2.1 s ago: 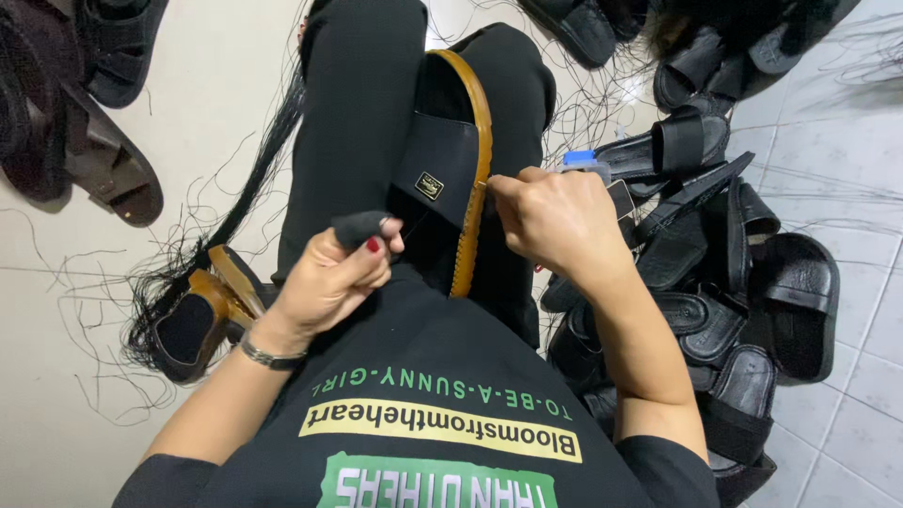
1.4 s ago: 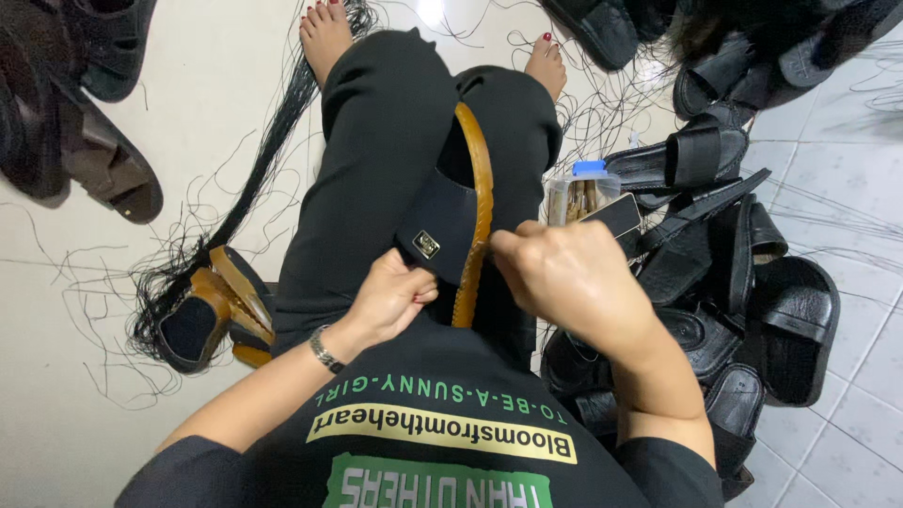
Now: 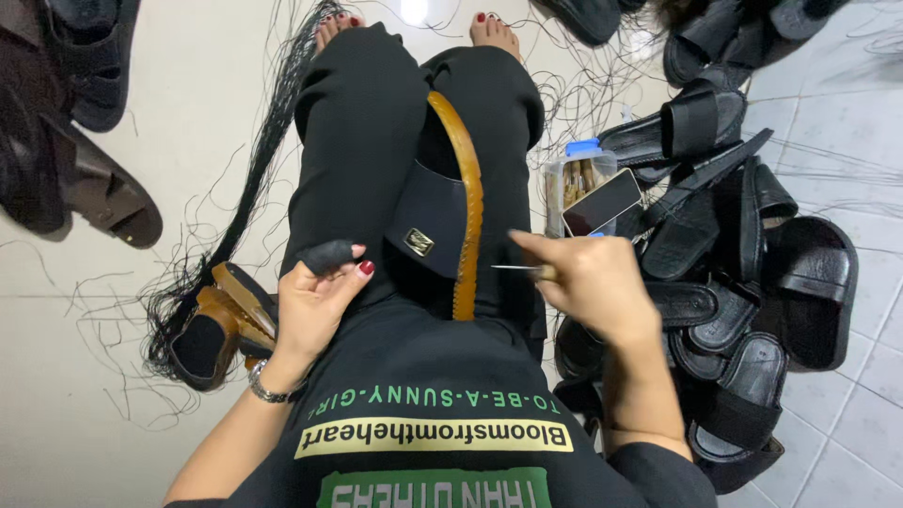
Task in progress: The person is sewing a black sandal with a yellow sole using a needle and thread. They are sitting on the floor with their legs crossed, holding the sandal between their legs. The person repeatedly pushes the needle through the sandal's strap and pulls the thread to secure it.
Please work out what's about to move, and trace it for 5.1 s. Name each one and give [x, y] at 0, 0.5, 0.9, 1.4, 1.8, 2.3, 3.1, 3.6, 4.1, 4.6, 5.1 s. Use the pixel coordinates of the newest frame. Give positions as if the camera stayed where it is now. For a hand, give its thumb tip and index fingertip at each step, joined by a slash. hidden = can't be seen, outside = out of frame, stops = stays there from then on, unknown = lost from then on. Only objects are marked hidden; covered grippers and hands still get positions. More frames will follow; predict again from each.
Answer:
wooden-handled sewing awl: [543, 272] [534, 270] [526, 267] [535, 237] [545, 255] [527, 238] [507, 251] [570, 252] [645, 252] [517, 249] [482, 233]
black sewing thread strand: [384, 257] [499, 237] [483, 239] [480, 235] [493, 243] hidden hidden hidden [533, 227] [406, 267] [446, 253]
left hand: [365, 265]/[355, 245] [224, 263]/[200, 268] [395, 327]/[382, 316] [410, 318]/[370, 337] [300, 267]/[298, 276] [441, 297]/[429, 176] [403, 277]/[374, 235] [403, 283]/[407, 272] [414, 269]/[407, 261] [397, 265]/[399, 261] [437, 254]/[435, 244]

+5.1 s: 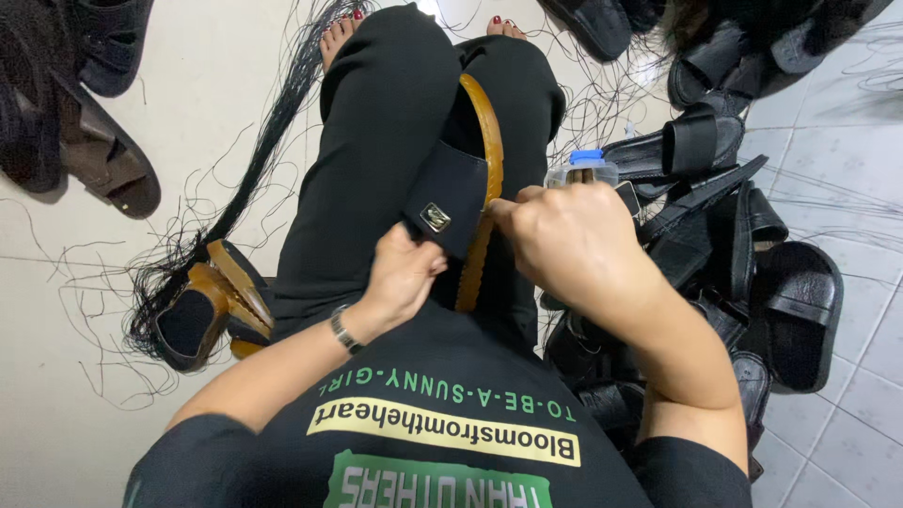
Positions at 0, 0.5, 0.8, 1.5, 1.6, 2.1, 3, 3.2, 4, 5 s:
wooden-handled sewing awl: [497, 210] [558, 248] [568, 266] [894, 297] [714, 222] [544, 240] [516, 184] [603, 240] [538, 235] hidden
black sewing thread strand: [455, 234] [509, 218] [512, 252] [523, 218] [518, 219] [498, 221] hidden hidden hidden hidden
left hand: [443, 240]/[441, 230] [349, 243]/[340, 223] [362, 245]/[355, 226] [310, 247]/[298, 222] [390, 264]/[373, 246] [397, 273]/[358, 288] [394, 302]/[403, 314] [244, 199]/[191, 172] [462, 287]/[442, 200] [369, 292]/[374, 278]
right hand: [521, 229]/[511, 225] [521, 249]/[528, 216] [531, 262]/[532, 262] [858, 258]/[863, 267] [682, 213]/[696, 195] [503, 222]/[506, 231] [480, 172]/[483, 128] [575, 237]/[568, 177] [540, 259]/[505, 214] [479, 249]/[471, 214]

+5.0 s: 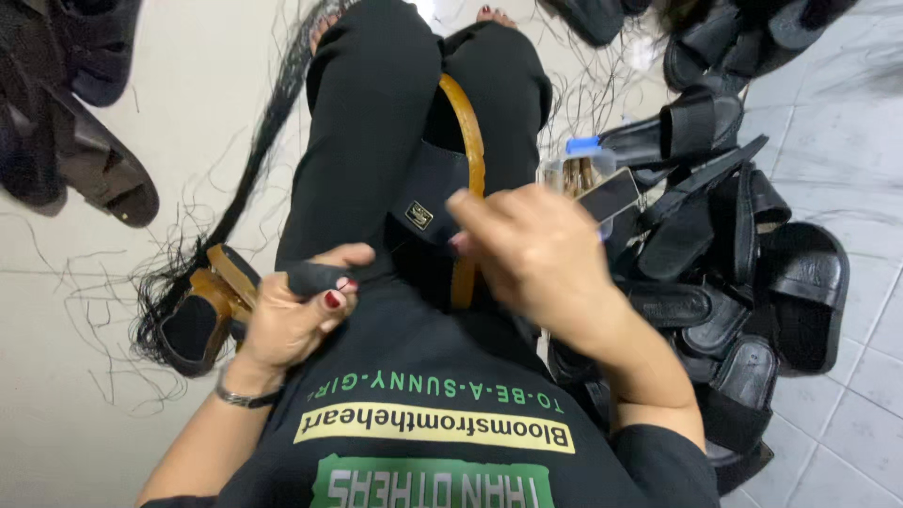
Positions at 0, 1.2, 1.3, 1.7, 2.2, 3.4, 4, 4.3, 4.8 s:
wooden-handled sewing awl: hidden [610, 269] [579, 274] [595, 268] [867, 227] [581, 190] [621, 187] [534, 220] [528, 218]
black sewing thread strand: hidden [519, 233] [505, 246] [514, 241] [517, 211] [503, 209] [512, 212] hidden hidden
left hand: [357, 293]/[362, 279] [371, 257]/[366, 235] [335, 246]/[333, 228] [347, 248]/[341, 227] [158, 224]/[145, 221] [385, 264]/[351, 276] [252, 251]/[243, 283] [407, 260]/[344, 135] [452, 283]/[435, 149]
right hand: [463, 246]/[452, 211] [601, 298]/[587, 258] [553, 292]/[562, 254] [548, 268]/[545, 268] [841, 176]/[849, 173] [546, 167]/[536, 174] [602, 197]/[597, 152] [529, 236]/[495, 205] [532, 238]/[490, 205]

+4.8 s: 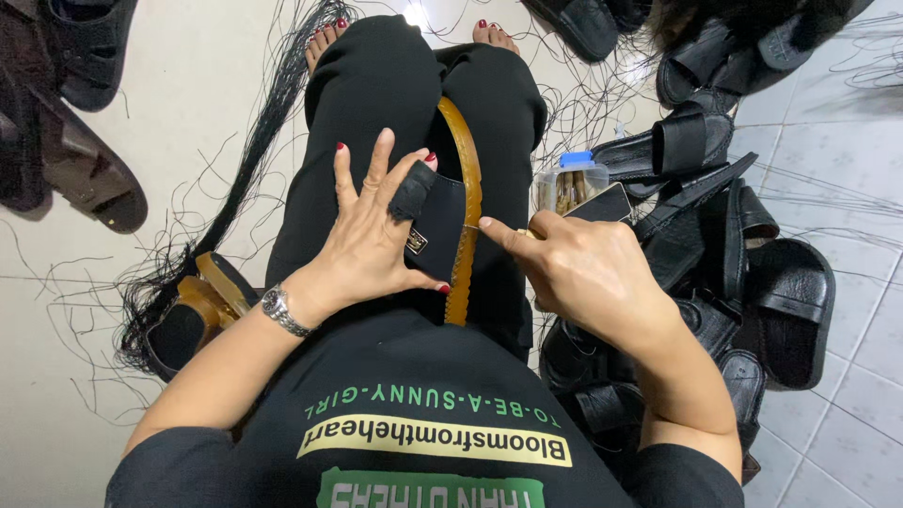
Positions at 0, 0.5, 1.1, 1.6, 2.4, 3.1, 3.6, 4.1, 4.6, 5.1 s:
wooden-handled sewing awl: [523, 234] [514, 233] [491, 226] [471, 220] [577, 278] [510, 237] [831, 249] [552, 227] [554, 213] [537, 237]
black sewing thread strand: hidden hidden hidden hidden [506, 248] [352, 260] [511, 218] [486, 225] [492, 221] hidden
left hand: [445, 295]/[431, 162] [466, 290]/[441, 204] [361, 310]/[361, 298] [402, 283]/[401, 282] [313, 257]/[298, 243] [317, 271]/[316, 258] [343, 270]/[334, 266] [384, 279]/[366, 267] [327, 293]/[302, 313] [424, 298]/[421, 172]
right hand: [527, 255]/[485, 220] [529, 257]/[488, 211] [501, 243]/[483, 227] [462, 269]/[467, 237] [539, 283]/[558, 249] [523, 231]/[505, 205] [791, 235]/[821, 242] [520, 226]/[515, 236] [515, 204]/[518, 203] [529, 254]/[500, 215]

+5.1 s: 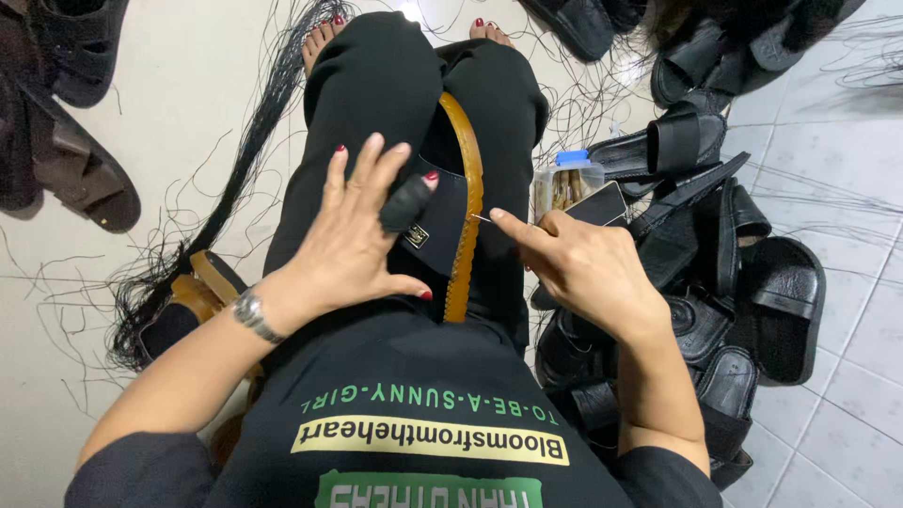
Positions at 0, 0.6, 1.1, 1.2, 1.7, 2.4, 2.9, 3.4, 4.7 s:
wooden-handled sewing awl: [535, 231] [522, 224] [529, 230] [531, 231] [540, 238] [498, 226] [578, 277] [550, 240] [552, 205]
black sewing thread strand: hidden hidden hidden hidden [398, 273] [462, 252] [502, 239] [501, 223] [496, 208]
left hand: [422, 294]/[420, 168] [451, 285]/[424, 215] [453, 272]/[429, 200] [440, 270]/[417, 177] [396, 295]/[399, 289] [414, 256]/[415, 239] [294, 241]/[282, 222] [319, 237]/[312, 216] [393, 284]/[386, 227]
right hand: [526, 249]/[498, 210] [519, 247]/[489, 212] [483, 227]/[474, 224] [490, 230]/[480, 223] [408, 289]/[400, 275] [508, 239]/[493, 224] [536, 275]/[553, 242] [542, 247]/[528, 218] [508, 197]/[510, 208]

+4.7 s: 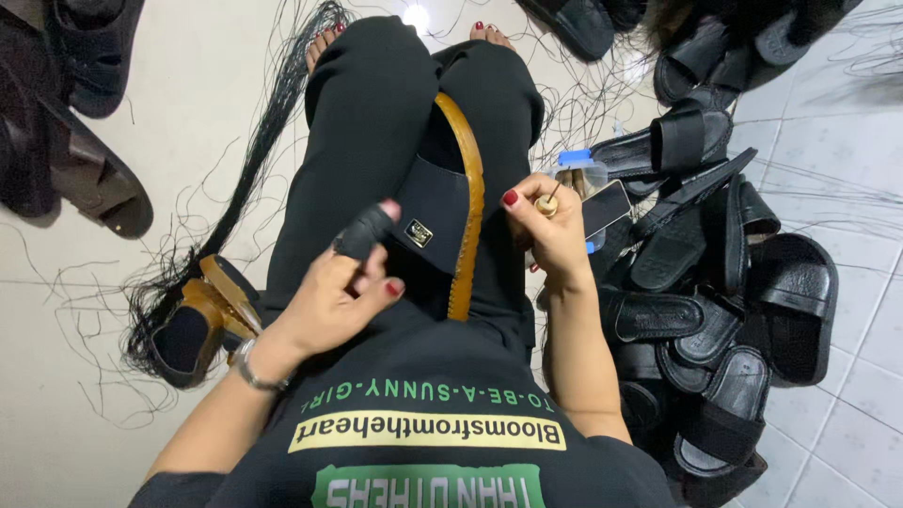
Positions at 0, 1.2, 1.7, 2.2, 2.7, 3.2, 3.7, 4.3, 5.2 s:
wooden-handled sewing awl: [547, 203] [522, 221] [489, 213] [478, 211] [466, 210] [493, 221] [520, 232] [536, 209] [538, 225]
left hand: [392, 284]/[385, 228] [441, 293]/[431, 159] [454, 283]/[449, 174] [353, 292]/[355, 281] [399, 281]/[398, 281] [402, 258]/[396, 243] [308, 250]/[293, 227] [290, 254]/[274, 234] [380, 280]/[376, 305]
right hand: [506, 198]/[508, 208] [521, 242]/[487, 209] [506, 239]/[487, 220] [489, 220]/[478, 206] [479, 242]/[459, 203] [598, 265]/[569, 222] [490, 238]/[490, 225] [533, 206]/[537, 191] [493, 231]/[497, 227]

